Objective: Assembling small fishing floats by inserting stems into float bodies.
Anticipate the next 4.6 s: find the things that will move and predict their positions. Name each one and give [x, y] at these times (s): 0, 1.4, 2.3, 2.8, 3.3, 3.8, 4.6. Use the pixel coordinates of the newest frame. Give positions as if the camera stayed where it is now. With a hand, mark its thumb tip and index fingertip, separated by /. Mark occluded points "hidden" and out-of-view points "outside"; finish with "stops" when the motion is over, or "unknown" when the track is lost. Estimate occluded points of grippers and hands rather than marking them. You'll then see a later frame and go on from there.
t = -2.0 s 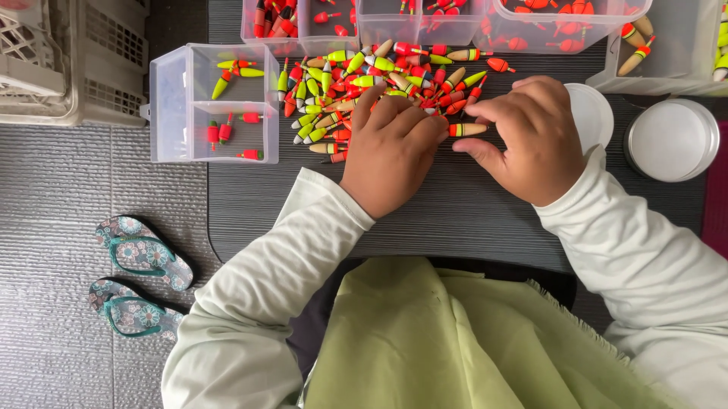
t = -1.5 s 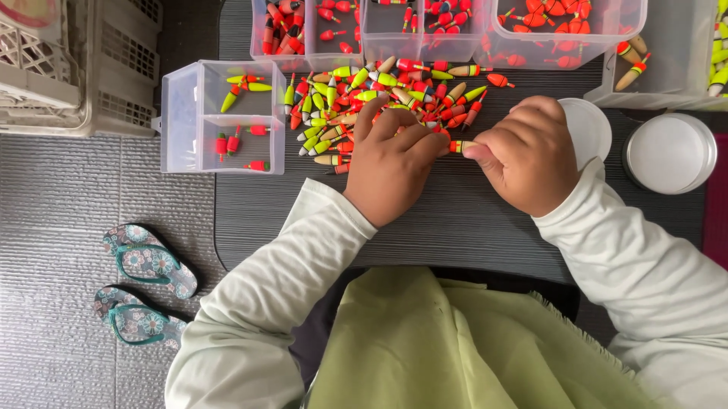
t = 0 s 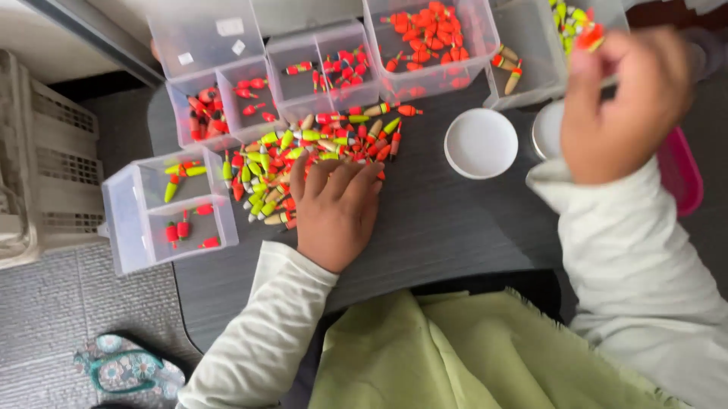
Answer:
tan wooden float with orange tip: [589, 38] [486, 12] stops
clear two-compartment box of red and dark floats: [322, 70] [315, 64] [299, 47] [293, 35] [297, 33] [305, 49] [291, 82]
left hand: [375, 182]/[377, 159] [360, 125]/[312, 99] [387, 105]/[330, 78] [399, 80]/[364, 46] [392, 111]/[367, 74] [395, 143]/[364, 102] [328, 114]/[284, 87]
right hand: [553, 60]/[564, 50] [352, 72]/[344, 65] [341, 43]/[341, 44] [338, 31]/[337, 36] [335, 37]/[336, 36] [344, 66]/[343, 64] [399, 63]/[403, 48]

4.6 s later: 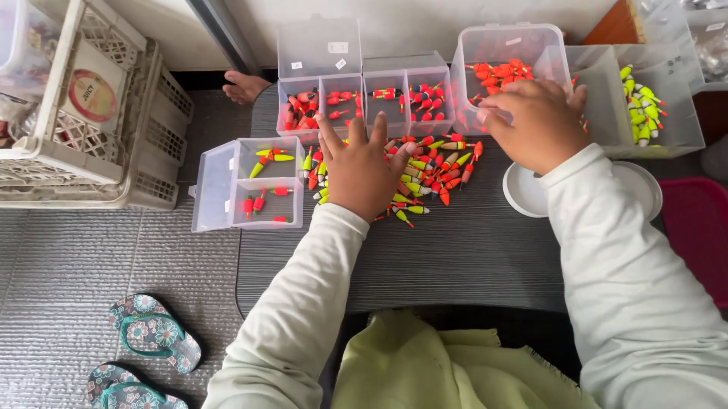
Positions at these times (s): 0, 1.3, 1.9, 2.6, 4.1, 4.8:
left hand: [413, 146]/[381, 115] [290, 228]/[280, 208] [390, 267]/[357, 221] [367, 260]/[356, 232] [372, 247]/[373, 242] [375, 247]/[373, 237]
right hand: [484, 118]/[489, 106] [342, 242]/[327, 199] [390, 228]/[382, 211] [386, 257]/[383, 238] [383, 240]/[382, 237] [384, 236]/[384, 236]

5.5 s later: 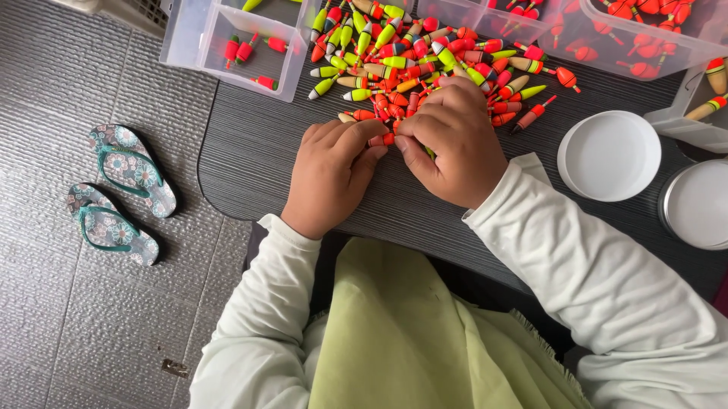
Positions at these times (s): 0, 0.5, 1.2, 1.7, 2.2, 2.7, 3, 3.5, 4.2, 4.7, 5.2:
slim red float with dark end: [383, 140] [382, 138] [384, 141] [333, 44] hidden hidden hidden hidden hidden hidden hidden
tan wooden float with striped band: [348, 118] [348, 118] [348, 118] [348, 118] [358, 122] [379, 131] [385, 140] [388, 136] [393, 134] [399, 133] [403, 135]
left hand: [386, 142]/[387, 126] [388, 145]/[384, 128] [386, 146]/[391, 127] [351, 44]/[349, 36] [355, 131]/[359, 106] [381, 143]/[372, 127] [367, 125]/[385, 145] [399, 144]/[388, 129] [378, 128]/[394, 137] [379, 133]/[395, 132] [392, 139]/[400, 128]
right hand: [398, 134]/[398, 132] [396, 130]/[396, 125] [397, 133]/[398, 130] [395, 132]/[398, 111] [397, 127]/[399, 112] [398, 126]/[399, 114] [404, 137]/[403, 132] [409, 134]/[403, 129] [412, 132]/[414, 132] [415, 135]/[418, 135] [415, 136]/[416, 138]

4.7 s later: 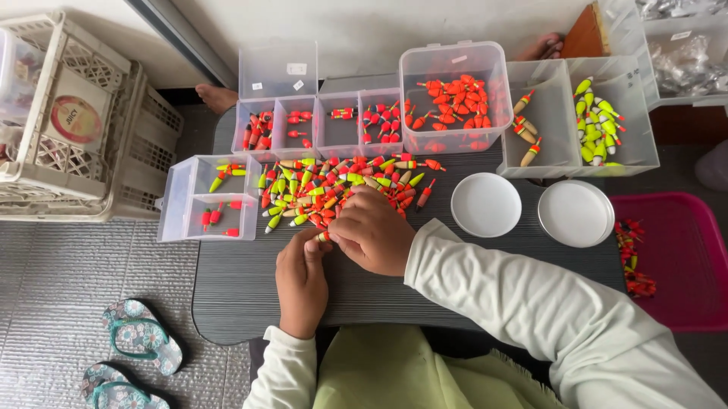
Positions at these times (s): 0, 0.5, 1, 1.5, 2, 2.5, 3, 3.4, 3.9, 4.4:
tan wooden float with striped band: [323, 236] [327, 237] [329, 239] [512, 143] [509, 149] stops
neon yellow float with white tip: hidden hidden hidden [383, 255] [371, 257] [360, 261] stops
left hand: [311, 240]/[324, 235] [322, 241]/[325, 232] [324, 244]/[324, 234] [335, 252]/[335, 241] [344, 261]/[341, 251] [360, 265]/[360, 258] stops
right hand: [332, 235]/[335, 234] [337, 235]/[340, 235] [339, 239]/[343, 235] [527, 164]/[524, 161] [382, 267]/[387, 250] [374, 266]/[372, 256] [380, 261]/[377, 261] stops

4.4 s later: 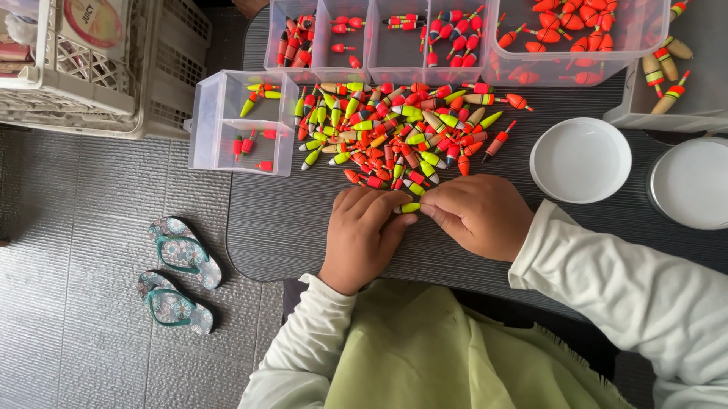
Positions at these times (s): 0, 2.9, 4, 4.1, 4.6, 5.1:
neon yellow float with white tip: [408, 208] [406, 196] outside outside hidden hidden
left hand: [413, 213]/[409, 196] [280, 315]/[279, 295] [401, 198]/[410, 186] [397, 200]/[407, 186] [391, 204]/[398, 194] [389, 187]/[401, 195]
right hand: [431, 205]/[423, 203] [426, 203]/[424, 199] outside outside [408, 214]/[419, 189] [421, 196]/[419, 185]

